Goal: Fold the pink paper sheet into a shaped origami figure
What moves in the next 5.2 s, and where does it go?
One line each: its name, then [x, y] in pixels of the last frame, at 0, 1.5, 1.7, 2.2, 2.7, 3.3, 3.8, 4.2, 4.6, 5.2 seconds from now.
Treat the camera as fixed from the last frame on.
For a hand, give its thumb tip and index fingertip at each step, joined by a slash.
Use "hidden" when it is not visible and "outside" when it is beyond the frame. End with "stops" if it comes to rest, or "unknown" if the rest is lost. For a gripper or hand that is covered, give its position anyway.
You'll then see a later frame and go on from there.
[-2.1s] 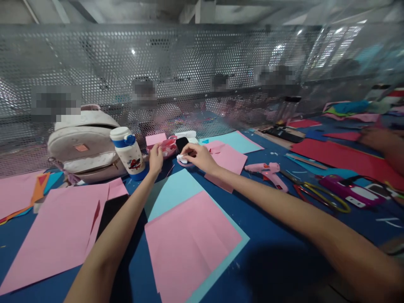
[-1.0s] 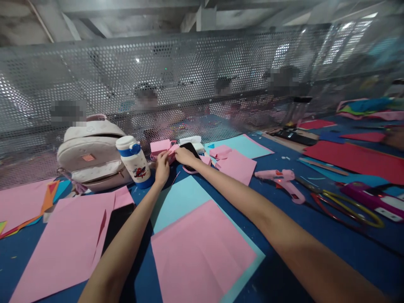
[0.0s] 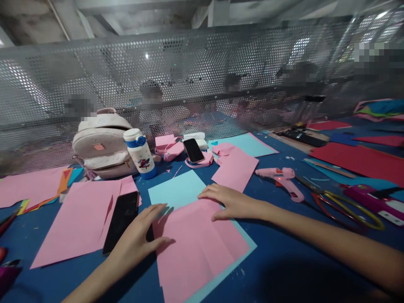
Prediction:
creased pink paper sheet: [199, 246] [193, 226] [192, 232] [198, 235] [184, 237] [202, 250] [199, 250] [199, 249] [213, 246] [225, 258]
left hand: [169, 235]/[169, 204] [164, 197]/[164, 200] [166, 195]/[166, 200] [174, 189]/[174, 196] [154, 194]/[151, 203] [191, 209]/[182, 219] [194, 209]/[182, 222] [195, 208]/[181, 221] [184, 214]/[174, 230] [187, 211]/[189, 223]
right hand: [212, 221]/[198, 199] [215, 190]/[215, 193] [209, 195]/[209, 199] [183, 194]/[188, 201] [209, 197]/[212, 203] [199, 198]/[199, 201] [207, 192]/[208, 194] [207, 189]/[206, 190] [217, 195]/[220, 200] [199, 211]/[196, 215]

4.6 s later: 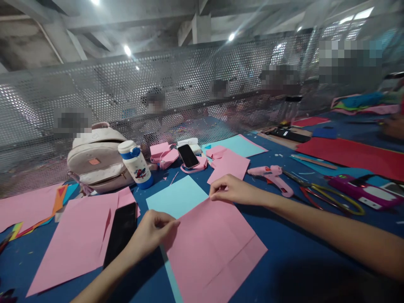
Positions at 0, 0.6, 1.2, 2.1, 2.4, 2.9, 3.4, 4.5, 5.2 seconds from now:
creased pink paper sheet: [211, 248] [223, 258] [205, 254] [189, 231] [202, 240] [198, 217] [195, 227] [202, 258] [202, 254]
left hand: [181, 219]/[173, 237] [183, 217]/[186, 228] [163, 225]/[166, 236] [159, 206]/[151, 218] [164, 197]/[168, 202] [175, 224]/[177, 219] [160, 218]/[153, 226] [183, 243]/[184, 218] [171, 262]/[158, 226]
right hand: [211, 197]/[214, 202] [195, 215]/[192, 220] [218, 203]/[222, 210] [218, 246]/[192, 216] [212, 212]/[197, 206] [210, 171]/[219, 178] [217, 189]/[233, 185] [192, 252]/[183, 217] [228, 229]/[219, 203]

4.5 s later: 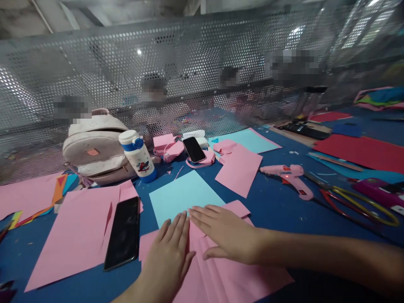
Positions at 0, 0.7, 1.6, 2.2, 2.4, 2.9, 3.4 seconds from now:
creased pink paper sheet: [211, 265] [211, 260] [214, 300] [207, 262] [211, 264] [205, 245] [202, 240]
left hand: [190, 245]/[192, 219] [177, 266]/[163, 226] [190, 249]/[185, 240] [172, 230]/[185, 222] [173, 229]/[186, 225] [194, 296]/[204, 256] [184, 284]/[202, 259]
right hand: [200, 258]/[190, 217] [240, 233]/[229, 203] [224, 261]/[210, 230] [221, 217]/[218, 216] [220, 222]/[212, 214] [244, 295]/[213, 242] [253, 282]/[213, 252]

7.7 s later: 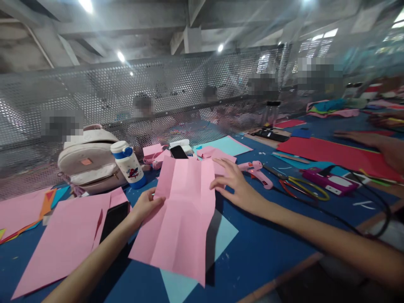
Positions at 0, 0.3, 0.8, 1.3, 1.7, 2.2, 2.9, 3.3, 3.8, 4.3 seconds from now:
creased pink paper sheet: [182, 215] [179, 214] [177, 217] [184, 215] [183, 216] [185, 221] [194, 230] [188, 222] stops
left hand: [169, 195]/[169, 192] [165, 200]/[163, 195] [164, 201]/[165, 199] [163, 199]/[164, 199] [163, 200]/[163, 196] [165, 203]/[164, 200] [166, 213]/[169, 207] [163, 202]/[165, 204] stops
right hand: [216, 186]/[212, 190] [198, 182]/[204, 164] [198, 190]/[192, 178] unknown

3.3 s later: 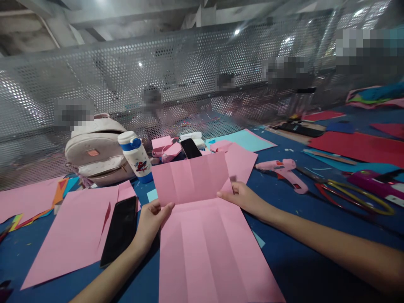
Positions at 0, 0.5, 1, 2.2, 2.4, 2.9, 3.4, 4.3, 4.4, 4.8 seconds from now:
creased pink paper sheet: [203, 229] [204, 228] [205, 229] [210, 232] [212, 233] [219, 236] [219, 239] [196, 210] [195, 209] [198, 204]
left hand: [174, 203]/[175, 204] [175, 203]/[173, 200] [176, 203]/[175, 201] [177, 209]/[178, 206] [177, 212]/[177, 213] [182, 212]/[185, 211] [184, 212]/[173, 187] [169, 201]/[165, 211] [168, 201]/[165, 212] [173, 202]/[172, 212]
right hand: [215, 194]/[218, 197] [215, 193]/[222, 197] [218, 193]/[222, 197] [217, 193]/[222, 184] [217, 194]/[222, 188] [215, 200]/[227, 202] [213, 208]/[217, 198] [199, 211]/[199, 214] [190, 222]/[197, 220] [201, 214]/[207, 213]

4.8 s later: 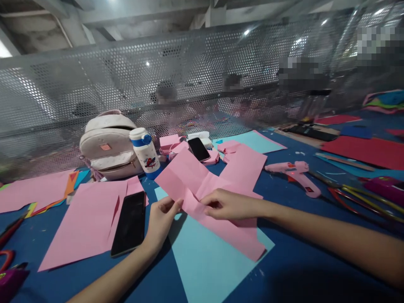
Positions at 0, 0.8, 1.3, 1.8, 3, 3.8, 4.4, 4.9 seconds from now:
creased pink paper sheet: [208, 202] [219, 219] [222, 223] [224, 225] [228, 228] [227, 229] [236, 233] [240, 231]
left hand: [184, 199]/[182, 208] [188, 209]/[198, 198] [192, 212]/[196, 196] [194, 208]/[197, 193] [201, 217]/[203, 196] [195, 217]/[201, 204] [199, 221]/[213, 223] [197, 221]/[212, 210]
right hand: [211, 211]/[218, 211] [198, 214]/[207, 221] [195, 208]/[189, 210] [197, 205]/[190, 214] [198, 201]/[198, 202] [196, 210]/[196, 211] [198, 213]/[194, 210] [201, 210]/[203, 207]

